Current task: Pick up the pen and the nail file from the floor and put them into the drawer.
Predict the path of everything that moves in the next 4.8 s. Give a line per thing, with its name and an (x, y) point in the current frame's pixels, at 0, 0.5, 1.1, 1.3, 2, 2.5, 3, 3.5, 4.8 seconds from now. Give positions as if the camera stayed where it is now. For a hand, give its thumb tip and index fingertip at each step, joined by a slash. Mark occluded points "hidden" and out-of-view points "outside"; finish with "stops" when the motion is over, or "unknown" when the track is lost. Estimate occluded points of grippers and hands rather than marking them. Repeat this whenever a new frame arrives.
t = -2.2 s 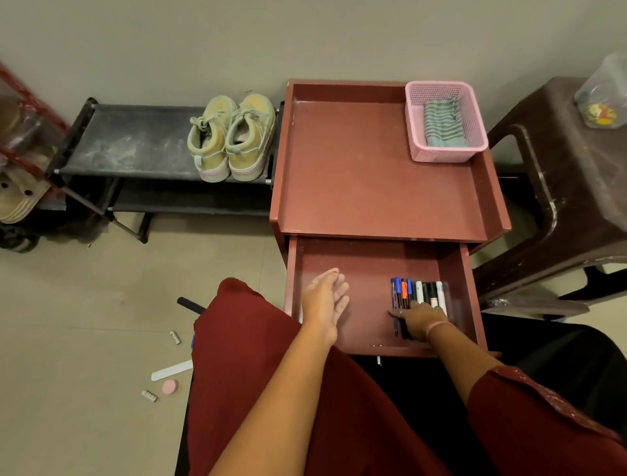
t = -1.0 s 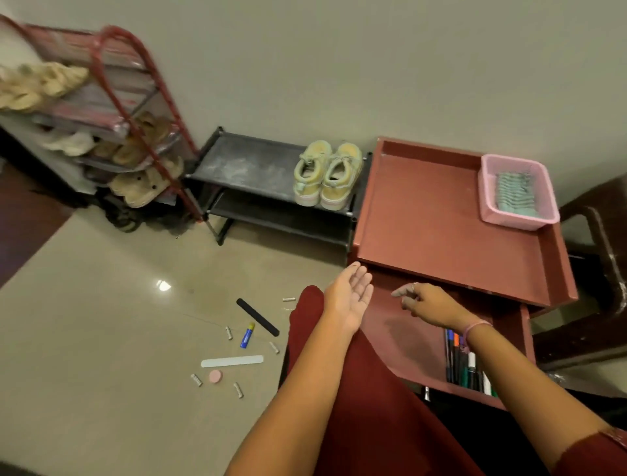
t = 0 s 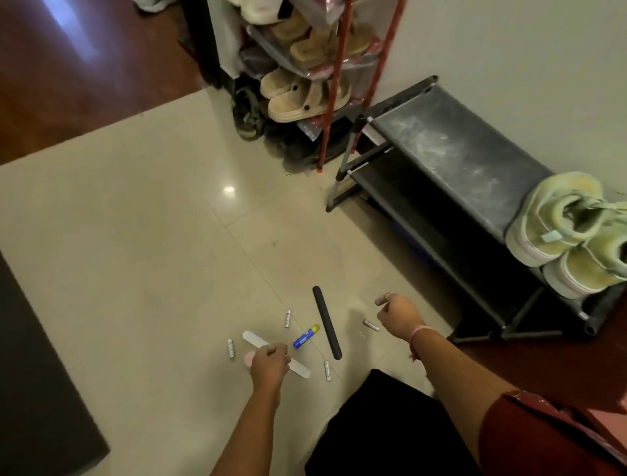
white AA battery: (371, 325) (371, 325) (363, 322) (350, 316) (339, 329) (338, 328) (337, 334) (336, 334) (570, 349)
white AA battery: (327, 370) (327, 370) (327, 367) (325, 340) (335, 325) (334, 327) (332, 333) (331, 334) (555, 342)
white AA battery: (287, 318) (287, 318) (287, 318) (287, 318) (287, 317) (329, 325) (327, 331) (327, 332) (536, 329)
white AA battery: (267, 391) (267, 391) (267, 391) (267, 391) hidden hidden (271, 387) (210, 348) (404, 319)
white AA battery: (230, 347) (230, 347) (230, 347) (230, 347) (230, 347) (230, 347) (230, 347) (231, 349) (415, 320)
left hand: (283, 353)/(288, 352) (311, 368)/(313, 368) (332, 366)/(326, 365) (331, 341)/(327, 340) (293, 320)/(284, 321) (312, 329)/(309, 329) (278, 390)/(267, 393) (232, 340)/(224, 352) (418, 302)/(418, 291)
right hand: (383, 316)/(376, 306) (375, 315)/(372, 310) (362, 322)/(359, 317) (350, 312)/(345, 310) (330, 311)/(325, 315) (327, 307)/(321, 315) (324, 316)/(320, 321) (323, 318)/(318, 321) (551, 316)/(504, 295)

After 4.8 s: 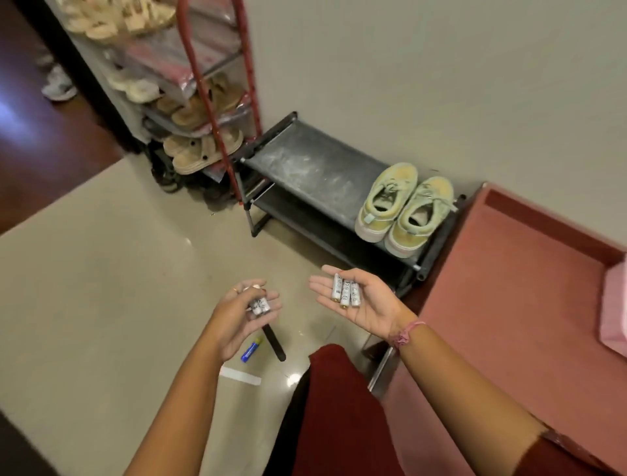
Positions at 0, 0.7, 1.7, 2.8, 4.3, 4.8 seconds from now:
white AA battery: (356, 294) (556, 468) hidden outside stops
white AA battery: (346, 292) (537, 456) hidden outside stops
white AA battery: (337, 288) (523, 436) hidden outside stops
white AA battery: (256, 307) (464, 428) (460, 435) (465, 437) hidden hidden
white AA battery: (264, 305) (468, 418) (452, 408) (458, 409) (469, 456) (460, 470)
left hand: (262, 293)/(266, 285) (485, 407)/(480, 393) (471, 422)/(467, 407) (478, 422)/(474, 407) (462, 403)/(466, 394) (468, 406)/(470, 396)
right hand: (338, 276)/(321, 271) (531, 428)/(501, 394) outside outside/(466, 472) (458, 452)/(455, 457) (446, 472)/(450, 470)

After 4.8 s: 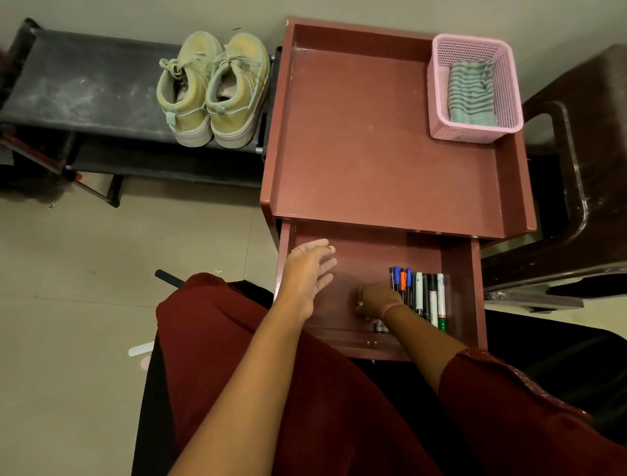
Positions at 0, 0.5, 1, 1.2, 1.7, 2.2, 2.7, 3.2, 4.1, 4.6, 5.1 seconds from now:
small round pink container: (145, 362) (145, 362) (145, 362) (145, 362) (145, 362) (145, 362) (145, 362) (145, 362) (170, 299) (203, 292) (183, 281)
white AA battery: (367, 299) (366, 311) (366, 318) stops
left hand: (330, 250)/(330, 241) (332, 251)/(332, 242) (333, 250)/(334, 242) (333, 249)/(333, 240) (321, 254)/(322, 243) (87, 276)/(92, 265) (87, 379)/(91, 375) (142, 393)/(124, 394) (163, 308)/(167, 300) (190, 321)/(185, 312) (176, 316)/(169, 311)
right hand: (360, 306)/(364, 303) (359, 301)/(369, 298) (372, 301)/(376, 306) (379, 298)/(374, 303) (382, 281)/(376, 288) (183, 253)/(178, 260) (119, 288)/(117, 289) (172, 306)/(173, 301) (157, 289)/(155, 303) (187, 284)/(184, 291) (168, 269)/(166, 278)

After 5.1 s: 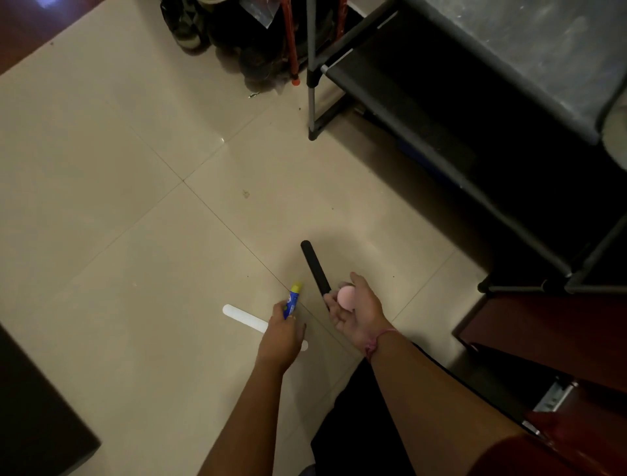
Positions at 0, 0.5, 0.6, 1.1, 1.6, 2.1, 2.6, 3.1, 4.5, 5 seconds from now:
blue glue stick with yellow cap: (292, 301) (282, 259) (293, 254) hidden outside outside outside outside hidden hidden
small round pink container: (347, 297) (393, 228) (441, 228) outside outside outside outside stops
left hand: (301, 321)/(295, 303) (304, 287)/(285, 282) (327, 288)/(290, 272) unknown
right hand: (346, 275)/(338, 286) (406, 200)/(386, 220) (477, 202)/(453, 225) unknown

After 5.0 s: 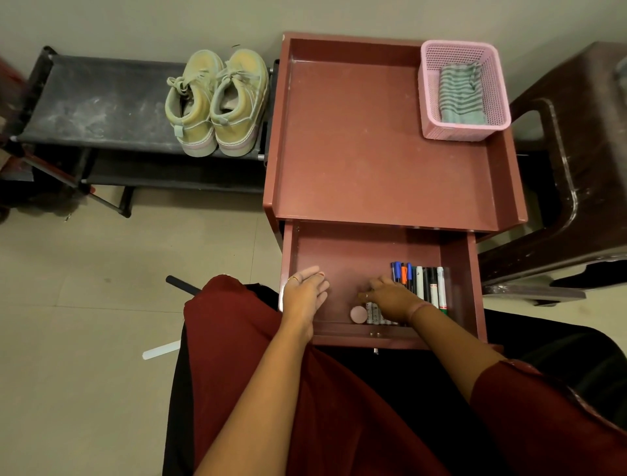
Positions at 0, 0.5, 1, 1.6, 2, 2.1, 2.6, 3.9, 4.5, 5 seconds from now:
black nail file: (183, 286) (183, 286) (183, 286) (183, 286) (183, 286) (183, 286) (188, 289) (148, 243) (185, 232) (312, 273)
white nail file: (162, 349) (162, 349) (162, 349) (162, 349) (162, 349) (162, 349) (168, 340) (144, 312) (71, 287) (127, 285)
left hand: (320, 275)/(319, 269) (263, 264)/(263, 252) (91, 313)/(94, 305) (164, 368)/(167, 365) (184, 333)/(188, 341) (186, 330)/(188, 342) (191, 327)/(192, 346) (168, 316)/(169, 315) (77, 308)/(81, 304) (108, 306)/(119, 295)
right hand: (386, 297)/(363, 293) (341, 272)/(316, 271) (163, 261)/(154, 268) (177, 289)/(173, 285) (207, 310)/(208, 301) (212, 307)/(211, 299) (211, 308)/(219, 301) (168, 250)/(160, 243) (219, 237)/(222, 226) (373, 275)/(371, 259)

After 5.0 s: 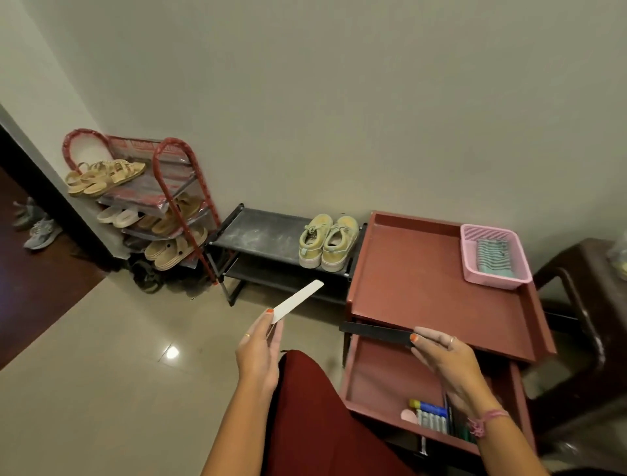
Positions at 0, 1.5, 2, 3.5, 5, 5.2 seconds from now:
black nail file: (377, 334) (399, 389) stops
white nail file: (296, 301) (389, 340) (385, 344) (398, 387) (393, 381) (391, 382)
left hand: (275, 316)/(277, 315) (361, 329)/(365, 332) (359, 327)/(361, 333) (348, 322)/(351, 323) stops
right hand: (417, 340)/(415, 332) (444, 390)/(444, 399) (440, 380)/(438, 385) (428, 383)/(427, 386) (398, 372)/(396, 369) (394, 376)/(391, 375)

